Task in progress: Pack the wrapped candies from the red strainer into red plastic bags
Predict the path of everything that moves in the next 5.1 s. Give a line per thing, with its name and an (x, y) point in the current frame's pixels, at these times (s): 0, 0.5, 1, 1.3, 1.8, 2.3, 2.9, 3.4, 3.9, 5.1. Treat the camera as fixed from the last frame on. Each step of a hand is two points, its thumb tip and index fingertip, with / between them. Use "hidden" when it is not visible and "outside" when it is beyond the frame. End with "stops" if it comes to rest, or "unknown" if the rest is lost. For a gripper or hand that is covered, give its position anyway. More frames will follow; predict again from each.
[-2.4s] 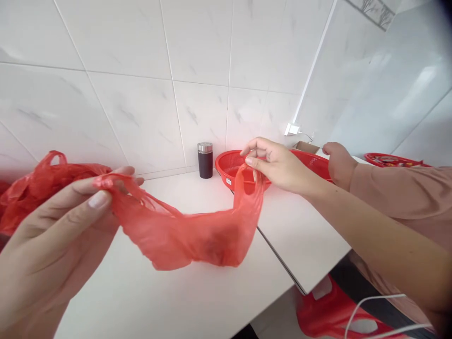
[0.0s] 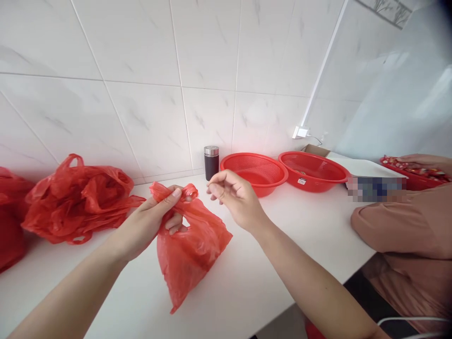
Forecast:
red plastic bag with candies: (189, 245) (183, 244) (190, 248) (198, 241) (187, 246) (210, 229) (204, 261) (206, 256) (201, 240) (198, 239)
left hand: (183, 190)/(185, 206) (184, 194)/(188, 207) (174, 212)/(186, 204) (191, 208)/(195, 213) (186, 207)/(186, 224) (180, 230)/(186, 226) (197, 229)/(205, 218) (194, 232)/(201, 217) (181, 231)/(191, 221) (173, 220)/(176, 232)
right hand: (208, 187)/(208, 191) (186, 212)/(181, 205) (192, 208)/(181, 198) (208, 201)/(202, 201) (212, 187)/(206, 185) (226, 181)/(220, 189) (211, 225)/(206, 221) (211, 221)/(206, 220) (212, 216)/(210, 216) (217, 203)/(218, 216)

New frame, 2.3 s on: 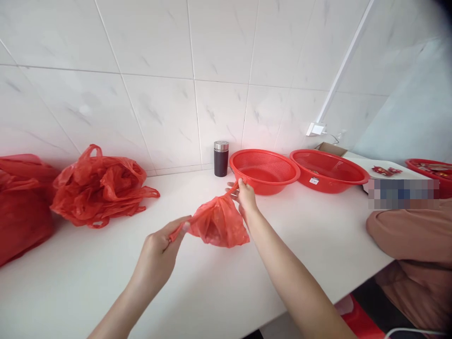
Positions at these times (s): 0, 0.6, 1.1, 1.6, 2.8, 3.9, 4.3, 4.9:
red plastic bag with candies: (219, 223) (212, 254) (214, 250) (209, 234) (206, 232) (209, 230) (208, 231) (203, 228)
left hand: (191, 222)/(196, 219) (207, 223)/(214, 212) (203, 225)/(210, 211) (190, 224)/(199, 215) (183, 212)/(185, 224) (174, 207)/(181, 212) (198, 216)/(199, 217) (190, 212)/(189, 209)
right hand: (236, 177)/(230, 185) (219, 219)/(215, 215) (219, 216)/(214, 215) (220, 211)/(217, 211) (226, 199)/(226, 211) (216, 220)/(217, 206) (216, 218)/(213, 209) (215, 219)/(211, 205)

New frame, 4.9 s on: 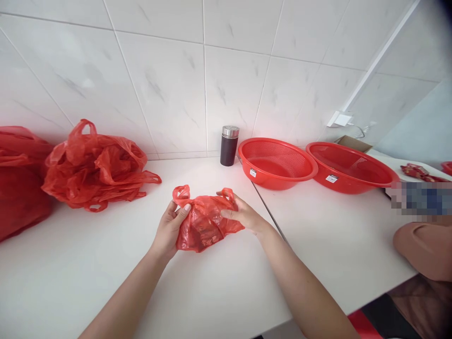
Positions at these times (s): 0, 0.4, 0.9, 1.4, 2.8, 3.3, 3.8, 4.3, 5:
red plastic bag with candies: (206, 222) (209, 214) (210, 217) (212, 217) (137, 263) outside outside outside outside
left hand: (192, 205)/(191, 199) (202, 217)/(200, 199) (204, 215)/(200, 203) (191, 205)/(190, 192) (144, 240)/(151, 235) outside outside unknown
right hand: (220, 215)/(216, 197) (219, 209)/(219, 195) (226, 211)/(221, 193) (229, 195)/(228, 190) (230, 197)/(232, 190) (219, 205)/(221, 200) (218, 208)/(221, 202) (217, 209)/(219, 204) (217, 211)/(217, 208)

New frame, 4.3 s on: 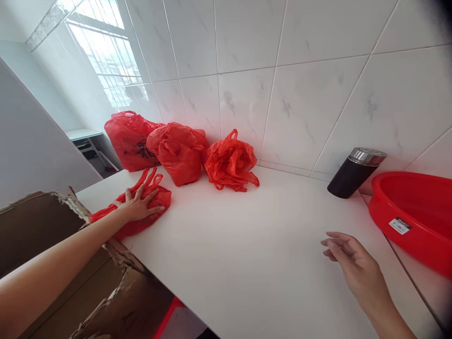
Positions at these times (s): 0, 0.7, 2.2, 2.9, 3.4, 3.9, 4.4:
empty red plastic bag: hidden hidden (322, 253) (321, 228) (336, 226) (291, 228) (314, 264)
right hand: (330, 241)/(328, 236) (326, 243)/(322, 239) (332, 238)/(329, 247) (406, 237)/(403, 240) (377, 246)/(369, 226) (349, 256)/(354, 221) (353, 249)/(344, 246)

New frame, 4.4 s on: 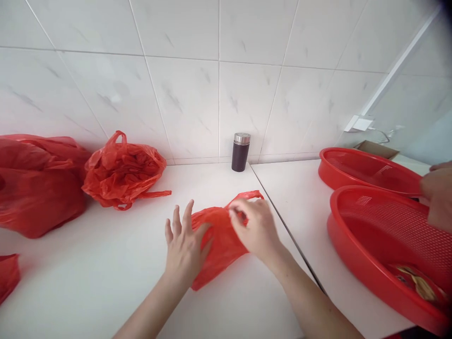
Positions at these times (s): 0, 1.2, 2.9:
red plastic strainer: (392, 250) hidden (298, 203)
empty red plastic bag: (218, 240) (235, 283) (239, 286)
bunch of wrapped candies: (417, 282) hidden (270, 192)
left hand: (206, 236)/(210, 231) (184, 263)/(203, 234) (195, 262)/(201, 239)

